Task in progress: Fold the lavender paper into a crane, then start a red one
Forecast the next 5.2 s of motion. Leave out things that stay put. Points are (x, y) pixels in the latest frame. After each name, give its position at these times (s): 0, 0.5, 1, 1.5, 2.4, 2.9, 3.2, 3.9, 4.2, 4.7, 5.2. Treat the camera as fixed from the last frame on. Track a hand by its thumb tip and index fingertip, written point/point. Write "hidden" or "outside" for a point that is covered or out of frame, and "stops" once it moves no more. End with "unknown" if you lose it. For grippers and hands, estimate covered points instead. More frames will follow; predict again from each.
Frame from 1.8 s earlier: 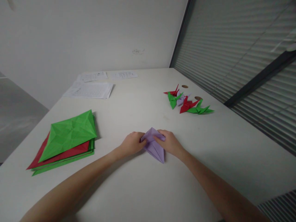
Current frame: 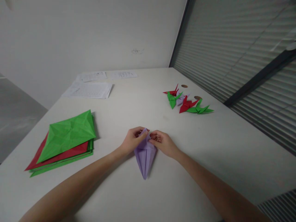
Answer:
lavender origami paper: (145, 153) (144, 155) (143, 156) (146, 155) (153, 140) (153, 144) (153, 146) (151, 155) (152, 158) (152, 157) (152, 154)
left hand: (149, 132)/(150, 133) (150, 132)/(149, 135) (149, 132)/(147, 134) (149, 133)/(147, 135) (149, 129)/(152, 131) (152, 132)/(154, 131) (155, 137)/(155, 136) (156, 139)/(155, 146) (157, 142)/(156, 149) (157, 140)/(156, 148) (159, 148)/(156, 139)
right hand: (148, 141)/(149, 138) (147, 142)/(150, 144) (146, 144)/(151, 147) (147, 142)/(149, 145) (158, 129)/(158, 130) (155, 132)/(155, 124) (155, 130)/(155, 132) (154, 132)/(156, 137) (154, 131)/(157, 136) (155, 130)/(157, 134) (155, 131)/(156, 133)

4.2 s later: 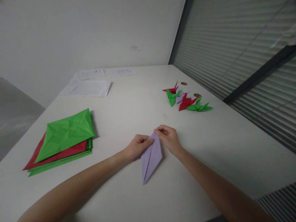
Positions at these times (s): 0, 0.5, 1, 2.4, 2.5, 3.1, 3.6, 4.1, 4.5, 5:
lavender origami paper: (151, 156) (151, 155) (151, 152) (146, 134) (145, 133) (144, 136) (140, 131) (138, 127) (139, 124) (140, 124)
left hand: (156, 140)/(156, 147) (156, 139)/(155, 146) (158, 146)/(156, 137) (148, 132)/(147, 131) (148, 131)/(146, 131) (146, 129)/(144, 130) (140, 123)/(138, 125) (137, 121)/(137, 122) (141, 123)/(138, 120) (141, 122)/(138, 120)
right hand: (154, 130)/(157, 134) (155, 128)/(157, 132) (154, 129)/(156, 131) (149, 135)/(153, 137) (149, 136)/(153, 139) (147, 140)/(152, 144) (149, 137)/(155, 144) (149, 137)/(152, 139) (156, 128)/(157, 131) (157, 127)/(159, 133)

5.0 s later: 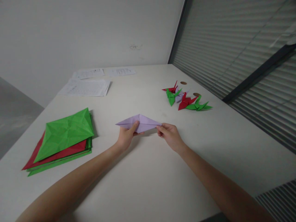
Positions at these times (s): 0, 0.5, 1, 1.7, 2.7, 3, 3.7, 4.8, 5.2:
lavender origami paper: (139, 123) (140, 124) (142, 126) (152, 120) (148, 134) (148, 134) (149, 133) (149, 131) (151, 138)
left hand: (140, 121)/(138, 119) (140, 122)/(138, 121) (137, 119)/(138, 122) (126, 116)/(123, 110) (145, 137)/(150, 130) (145, 137)/(149, 132) (140, 136)/(148, 132) (149, 146)/(150, 130) (145, 142)/(152, 130)
right hand: (156, 126)/(158, 132) (154, 130)/(155, 132) (156, 125)/(158, 136) (160, 125)/(156, 124) (155, 139)/(144, 135) (156, 138)/(146, 136) (158, 133)/(156, 134) (157, 133)/(154, 133) (158, 136)/(149, 133)

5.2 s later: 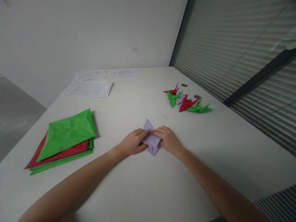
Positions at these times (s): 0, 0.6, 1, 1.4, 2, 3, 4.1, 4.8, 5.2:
lavender origami paper: (152, 139) (151, 140) (156, 141) (158, 143) (157, 146) (154, 150) (153, 155) stops
left hand: (146, 143)/(153, 131) (144, 137)/(147, 137) (151, 141)/(151, 129) (152, 141)/(153, 134) (150, 133)/(150, 135) (148, 128)/(148, 129) (149, 131)/(149, 134) (150, 131)/(150, 134) (151, 132)/(150, 134)
right hand: (159, 137)/(150, 135) (154, 136)/(153, 136) (155, 135)/(155, 130) (155, 132)/(154, 134) (153, 136)/(155, 140) (151, 136)/(149, 136) (149, 138)/(150, 140) stops

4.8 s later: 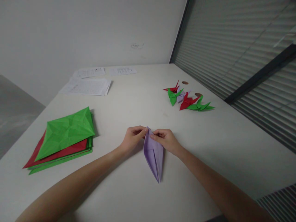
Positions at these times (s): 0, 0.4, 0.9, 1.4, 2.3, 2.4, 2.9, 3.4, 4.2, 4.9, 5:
lavender origami paper: (154, 154) (153, 155) (154, 158) (153, 162) (152, 157) (151, 157) (152, 160) (150, 160) (149, 153) (152, 159) (153, 160)
left hand: (150, 129)/(150, 133) (151, 131)/(150, 132) (151, 132)/(150, 134) (152, 134)/(151, 135) (154, 136)/(153, 140) (155, 137)/(154, 140) (156, 138)/(154, 141) (156, 138)/(154, 142) (153, 134)/(151, 137) stops

